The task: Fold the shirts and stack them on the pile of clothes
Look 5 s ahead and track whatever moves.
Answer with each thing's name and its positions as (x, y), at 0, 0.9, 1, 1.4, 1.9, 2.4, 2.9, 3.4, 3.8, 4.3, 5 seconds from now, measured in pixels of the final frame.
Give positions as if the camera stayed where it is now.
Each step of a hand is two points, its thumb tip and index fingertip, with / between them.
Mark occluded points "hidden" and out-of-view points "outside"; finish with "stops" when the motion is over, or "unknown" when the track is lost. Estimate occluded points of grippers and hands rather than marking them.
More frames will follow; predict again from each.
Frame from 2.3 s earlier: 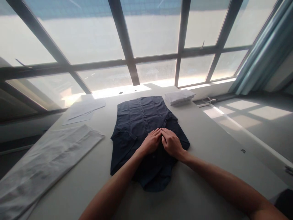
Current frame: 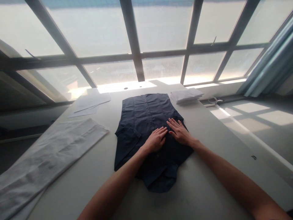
left hand: (165, 139)/(169, 131) (165, 139)/(169, 130) (165, 139)/(169, 131) (165, 139)/(169, 131) (165, 139)/(169, 131) (165, 146)/(168, 136) (151, 193)/(158, 166) (146, 181)/(157, 167) (148, 177)/(155, 166) (147, 167)/(145, 169) (147, 166)/(152, 160)
right hand: (169, 132)/(167, 123) (170, 134)/(164, 130) (171, 133)/(164, 132) (170, 133)/(167, 125) (171, 131)/(170, 123) (171, 131)/(170, 123) (172, 133)/(170, 125) (177, 163)/(164, 158) (178, 172)/(166, 163) (172, 160)/(171, 159) (175, 156)/(165, 154)

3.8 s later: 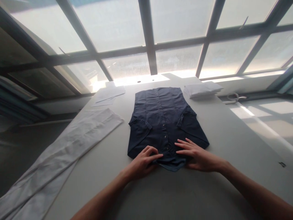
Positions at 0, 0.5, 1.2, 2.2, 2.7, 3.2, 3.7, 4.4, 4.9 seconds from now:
left hand: (157, 164)/(165, 156) (157, 156)/(155, 157) (157, 154)/(162, 150) (157, 154)/(162, 141) (172, 156)/(175, 141) (165, 146)/(167, 133) (165, 147)/(166, 134) (155, 157)/(156, 140) (179, 145)/(182, 133)
right hand: (187, 165)/(175, 154) (182, 152)/(181, 152) (185, 149)/(174, 146) (181, 153)/(176, 154) (176, 160)/(169, 145) (177, 166)/(174, 144) (174, 172)/(168, 150) (186, 144)/(183, 132) (204, 125)/(201, 122)

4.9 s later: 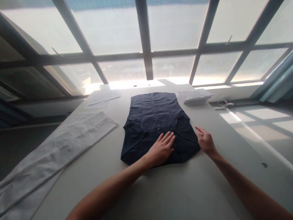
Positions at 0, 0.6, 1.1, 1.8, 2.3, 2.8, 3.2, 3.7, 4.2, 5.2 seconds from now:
navy button-up shirt: (158, 127) (157, 127) (155, 127) (150, 128) stops
left hand: (173, 149)/(176, 137) (171, 147)/(171, 134) (171, 147)/(170, 134) (164, 146)/(167, 130) unknown
right hand: (197, 130)/(194, 127) (188, 126)/(189, 126) (182, 124)/(180, 119) (167, 127)/(165, 123) (168, 129)/(167, 122) (161, 113)/(162, 108) (158, 102)/(160, 99) (157, 97)/(160, 94) (156, 108)/(157, 105) (161, 122)/(160, 118)

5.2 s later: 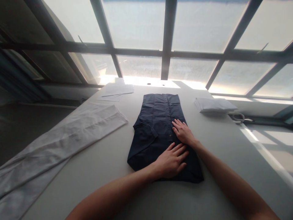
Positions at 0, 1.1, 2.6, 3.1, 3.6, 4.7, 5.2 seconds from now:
navy button-up shirt: (162, 133) (162, 133) (170, 132) (173, 138) (177, 134) (189, 141) (189, 142)
left hand: (188, 166)/(190, 153) (136, 142)/(132, 135) (162, 142)/(165, 133) (177, 158)/(173, 142) (171, 139)/(172, 129) (184, 158)/(187, 146) (145, 140)/(147, 130)
right hand: (173, 128)/(172, 122) (173, 129)/(172, 123) (172, 129)/(171, 123) (176, 132)/(171, 125) (178, 143)/(178, 132) (207, 158)/(202, 145) (189, 154)/(187, 141)

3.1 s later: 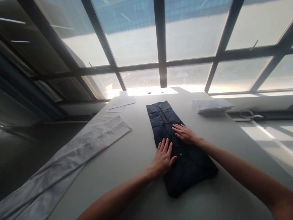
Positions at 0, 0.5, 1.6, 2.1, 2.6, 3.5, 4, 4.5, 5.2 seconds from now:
navy button-up shirt: (173, 139) (175, 135) (184, 140) (183, 141) (180, 142) (180, 142) (178, 140) (184, 138) (173, 139)
left hand: (178, 158)/(173, 144) (172, 141)/(172, 132) (184, 158)/(187, 146) (148, 143)/(150, 135) (141, 155)/(139, 142) (195, 142)/(194, 134) (197, 145)/(195, 133) (196, 145)/(195, 133) (185, 132)/(187, 126)
right hand: (176, 134)/(171, 128) (178, 144)/(178, 134) (207, 156)/(201, 144) (189, 154)/(187, 142) (202, 158)/(196, 146) (204, 135)/(204, 128) (234, 133)/(235, 136) (235, 131)/(230, 129) (198, 130)/(195, 129)

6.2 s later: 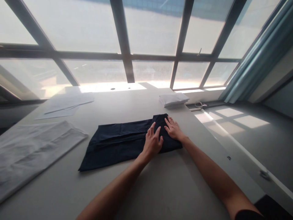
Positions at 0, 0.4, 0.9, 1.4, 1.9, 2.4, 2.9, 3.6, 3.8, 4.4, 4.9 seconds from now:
navy button-up shirt: (135, 141) (134, 141) (135, 138) (135, 138) (134, 140) (134, 142) (131, 142) (131, 141) (129, 141) (130, 143) (136, 141)
left hand: (162, 136)/(162, 127) (172, 152)/(175, 141) (158, 118)/(152, 113) (156, 118)/(157, 114) (163, 123)/(163, 118) (156, 119)/(159, 116) (167, 135)/(168, 127) (165, 138)/(165, 129) (163, 137)/(163, 128) (126, 135)/(125, 128) (95, 144)/(95, 138)
right hand: (165, 126)/(164, 119) (165, 122)/(165, 116) (168, 118)/(167, 114) (166, 120)/(166, 115) (166, 133)/(165, 125) (162, 148)/(158, 138) (167, 128)/(165, 122) (169, 119)/(168, 115) (167, 136)/(166, 128) (172, 139)/(169, 132) (157, 132)/(156, 126)

